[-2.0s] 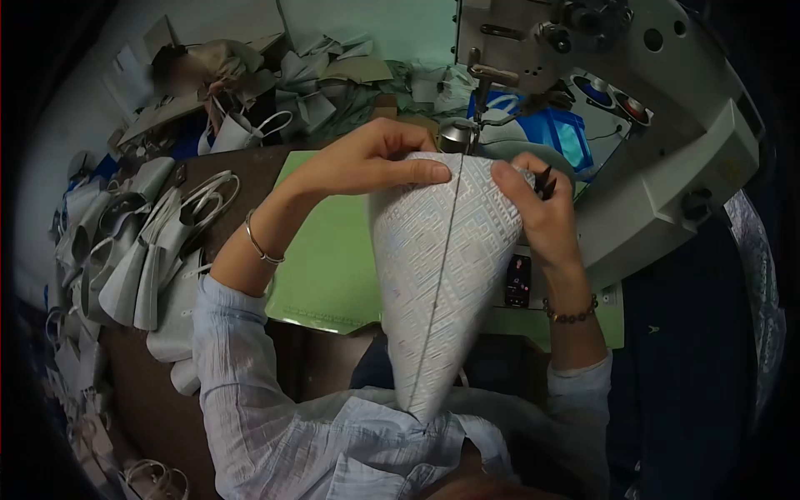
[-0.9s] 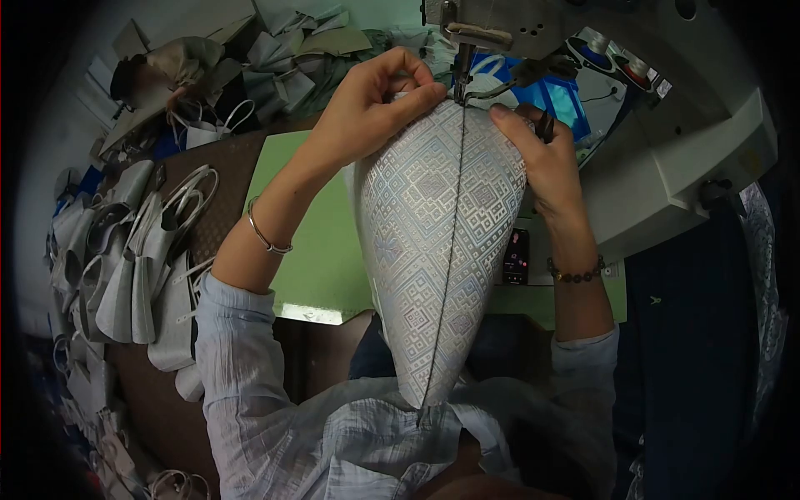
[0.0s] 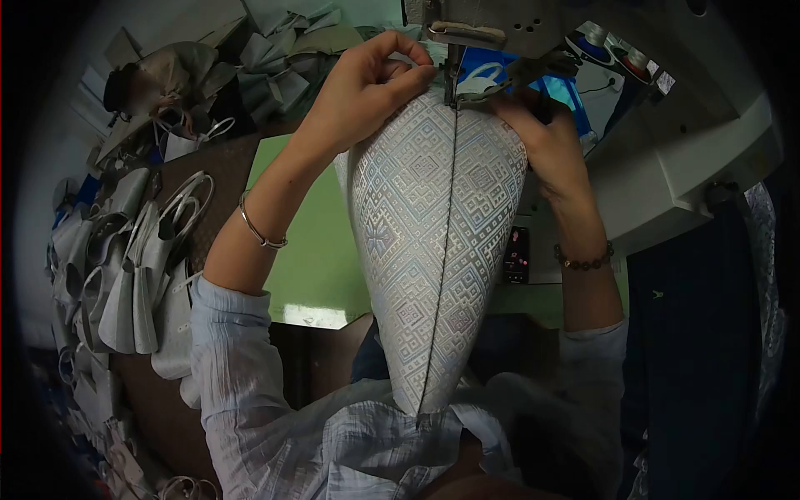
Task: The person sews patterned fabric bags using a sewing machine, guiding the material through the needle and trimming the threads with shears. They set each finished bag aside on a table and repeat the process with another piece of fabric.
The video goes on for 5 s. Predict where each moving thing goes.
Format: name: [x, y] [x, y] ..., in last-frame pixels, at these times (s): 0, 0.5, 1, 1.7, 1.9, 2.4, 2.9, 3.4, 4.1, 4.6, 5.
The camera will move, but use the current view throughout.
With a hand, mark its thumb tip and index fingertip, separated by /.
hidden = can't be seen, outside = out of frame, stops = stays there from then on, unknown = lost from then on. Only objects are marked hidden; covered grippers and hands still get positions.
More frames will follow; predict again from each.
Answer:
patterned fabric bag: [435, 237] [434, 237] [426, 234] [426, 234] [426, 234] [416, 227] [432, 247] [416, 252] [429, 252] [434, 238] [435, 226]
patterned fabric bag: hidden hidden hidden [330, 47] [315, 127] stops
black thread shears: [542, 110] [560, 122] [547, 153] [529, 190] [492, 247] hidden hidden hidden [489, 395] [500, 383] [507, 375]
left hand: [429, 72]/[423, 70] [423, 128]/[449, 103] [442, 96]/[452, 80] [299, 39]/[292, 39] [302, 65]/[258, 42] [432, 448]/[465, 385] [409, 496]/[457, 408] [427, 371]/[454, 365] [387, 389]/[400, 403] [385, 379]/[399, 391] [375, 358]/[390, 368]
right hand: [495, 99]/[484, 101] [523, 111]/[529, 101] [503, 111]/[486, 85] [518, 194]/[517, 171] [482, 249]/[480, 236] [452, 256]/[446, 250] [496, 214]/[485, 206] [574, 217]/[557, 209] [465, 348]/[464, 364] [489, 348]/[472, 342] [479, 330]/[474, 330]

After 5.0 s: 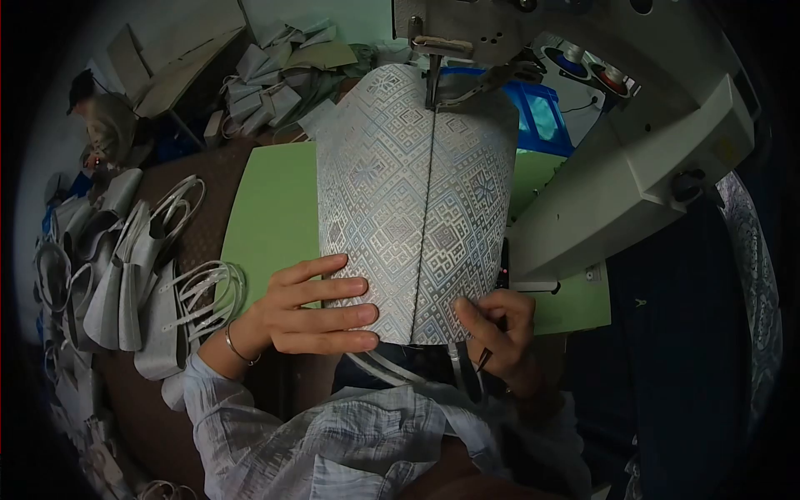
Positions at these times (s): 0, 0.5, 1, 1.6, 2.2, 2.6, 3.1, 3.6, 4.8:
patterned fabric bag: [416, 206] [418, 184] [424, 163] [425, 157] [418, 162] [414, 167] [426, 175] [432, 210] [414, 250]
black thread shears: [488, 352] [499, 332] [505, 299] [514, 256] [515, 217] [516, 191] [517, 166] [509, 171] [571, 223]
left hand: [359, 335]/[373, 339] [362, 300]/[379, 298] [360, 261]/[386, 256] [356, 217]/[388, 208] [356, 171]/[389, 162] [354, 141]/[391, 135] [345, 118]/[393, 111] [375, 141]/[396, 106] [355, 208]/[349, 173]
right hand: [459, 312]/[454, 304] [483, 289]/[468, 272] [496, 262]/[471, 239] [501, 235]/[477, 195] [496, 203]/[477, 157] [509, 181]/[477, 136] [512, 155]/[480, 118] [504, 169]/[480, 125] [508, 215]/[530, 214]

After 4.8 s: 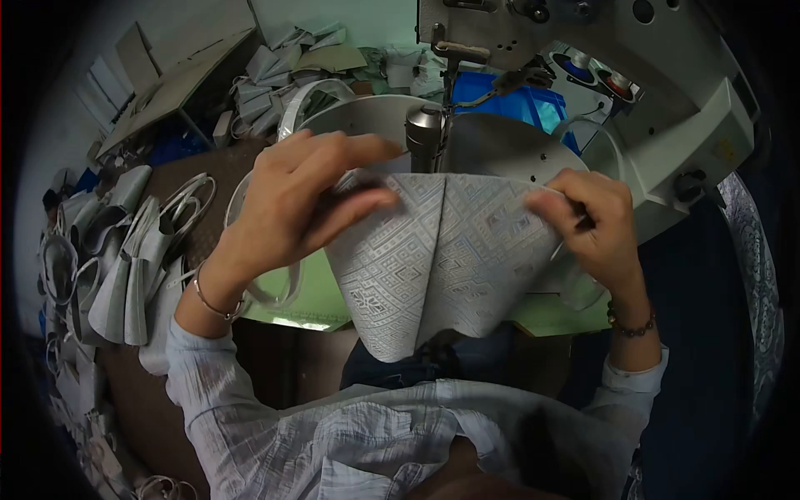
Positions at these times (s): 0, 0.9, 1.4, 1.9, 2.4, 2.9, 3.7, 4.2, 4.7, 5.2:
patterned fabric bag: [444, 237] [438, 217] [438, 215] [445, 210] [443, 205] [448, 190] [443, 164] [443, 149] [442, 135] [438, 121]
black thread shears: [581, 217] hidden hidden [502, 339] [478, 360] [484, 347] [507, 306] [515, 275] [519, 240] [521, 207]
left hand: [387, 199]/[382, 166] [419, 106]/[411, 100] [425, 105]/[407, 105] [433, 99]/[414, 102] [431, 86]/[414, 89] [385, 314]/[431, 261] [397, 268]/[411, 263] [398, 235]/[421, 228] [398, 207]/[423, 198] [399, 181]/[423, 169]
right hand: [525, 210]/[544, 210] [510, 130]/[540, 155] [510, 126]/[539, 153] [462, 326]/[484, 302] [465, 331]/[468, 332] [470, 316]/[477, 316] [494, 278]/[494, 272] [494, 252]/[498, 239] [503, 219]/[505, 209] [499, 190]/[507, 178]

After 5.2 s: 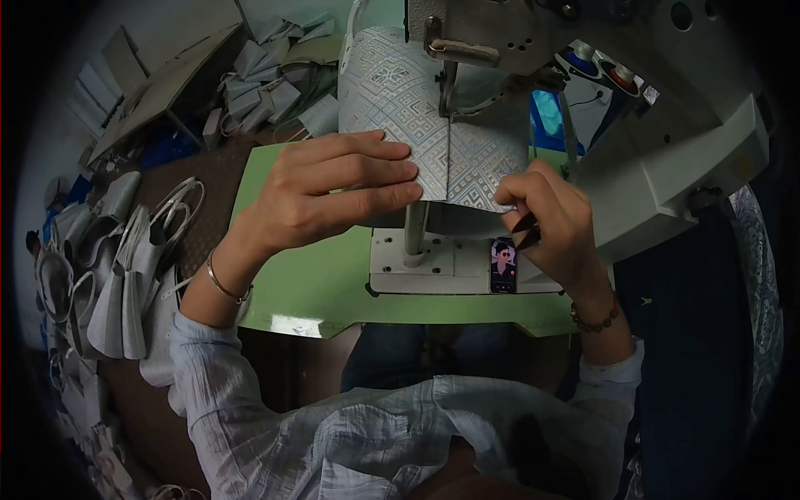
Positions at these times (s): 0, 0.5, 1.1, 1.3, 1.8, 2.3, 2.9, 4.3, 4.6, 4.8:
patterned fabric bag: [431, 131] [429, 132] [432, 139] [438, 141] [401, 165] [400, 169] [410, 132] [434, 166] stops
patterned fabric bag: [156, 344] [156, 344] [156, 344] [156, 344] [156, 344] [156, 344] [156, 344] [131, 360] [133, 341] [116, 355]
patterned fabric bag: hidden hidden hidden hidden hidden hidden [149, 382] [167, 403] [192, 381] [174, 385]
black thread shears: [526, 230] [525, 193] [522, 152] [519, 141] [492, 150] [491, 166] [491, 165] [285, 343] [251, 383] [271, 381]
left hand: [388, 204]/[415, 192] [390, 166]/[411, 158] [379, 123]/[412, 116] [379, 116]/[413, 108] [377, 112]/[399, 92] [388, 130]/[408, 90] [370, 141]/[381, 86] [253, 288]/[243, 285] [275, 308]/[266, 286] [242, 329]/[221, 296]
right hand: [502, 208]/[512, 198] [506, 181]/[506, 164] [505, 143]/[501, 123] [501, 137]/[495, 113] [499, 164]/[502, 137] [490, 170]/[492, 143] [481, 160]/[474, 125] [279, 336]/[267, 321] [245, 374]/[237, 363] [266, 374]/[260, 365]

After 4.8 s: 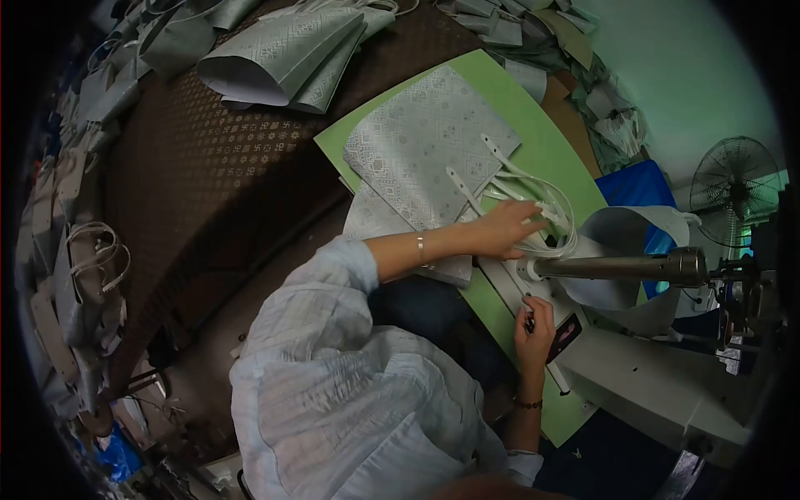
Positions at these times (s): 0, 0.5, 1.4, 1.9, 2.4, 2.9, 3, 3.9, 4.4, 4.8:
patterned fabric bag: [625, 262] [625, 262] [625, 262] [625, 262] [625, 262] [625, 262] [625, 262] hidden hidden [670, 206]
patterned fabric bag: [431, 150] [460, 156] [665, 461] [697, 417] [695, 402] [692, 395] [689, 394] [623, 336] stops
patterned fabric bag: [394, 225] [536, 180] stops
black thread shears: [529, 320] [472, 306] [682, 377] [704, 346] [705, 345] [707, 347] [706, 345] [702, 345] [699, 335] [696, 326]
left hand: [521, 252]/[545, 222] [391, 138]/[392, 134] [702, 350]/[692, 334] [714, 296]/[711, 282] [715, 290]/[710, 278] [715, 288]/[711, 274] [716, 283]/[711, 270] [657, 248]/[670, 246] [669, 225]/[674, 226] [698, 187]/[701, 180]
right hand: [523, 310]/[526, 300] [461, 305]/[481, 289] [682, 361]/[669, 357] [705, 321]/[691, 336] [705, 321]/[691, 332] [708, 324]/[695, 329] [707, 321]/[694, 325] [703, 328]/[707, 320] [697, 307]/[711, 289] [690, 318]/[707, 308]

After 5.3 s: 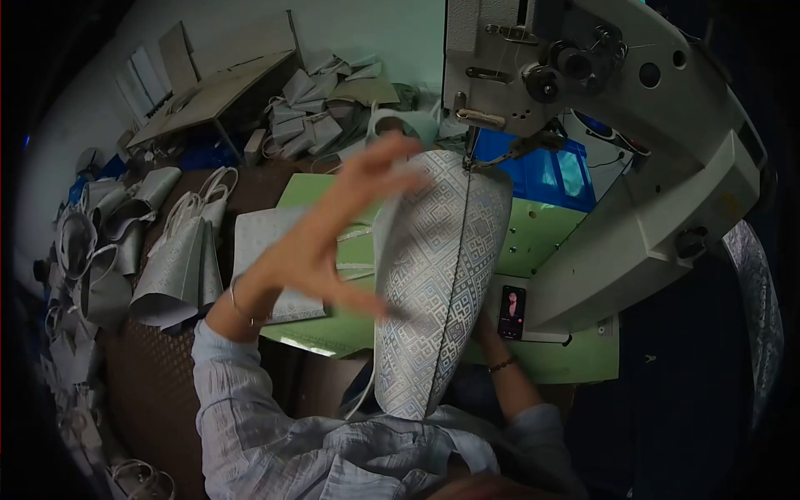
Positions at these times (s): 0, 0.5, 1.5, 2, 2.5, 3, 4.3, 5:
patterned fabric bag: [440, 275] [435, 285] [443, 272] [449, 274] [452, 265] [456, 252] [465, 215] [466, 208]
black thread shears: hidden hidden hidden hidden [493, 406] [504, 393] [526, 332] [538, 286]
left hand: [395, 305]/[430, 184] [389, 427]/[442, 364] [401, 375]/[418, 372] [388, 397]/[399, 404] [392, 383]/[407, 389] [390, 353]/[405, 360] [404, 276]/[427, 276] [411, 231]/[438, 226]
right hand: [456, 299]/[457, 288] [497, 262]/[492, 256] [449, 369]/[458, 363] [462, 380]/[458, 385] [472, 375]/[465, 369] [490, 357]/[475, 353] [521, 298]/[497, 281] [517, 264]/[510, 232]

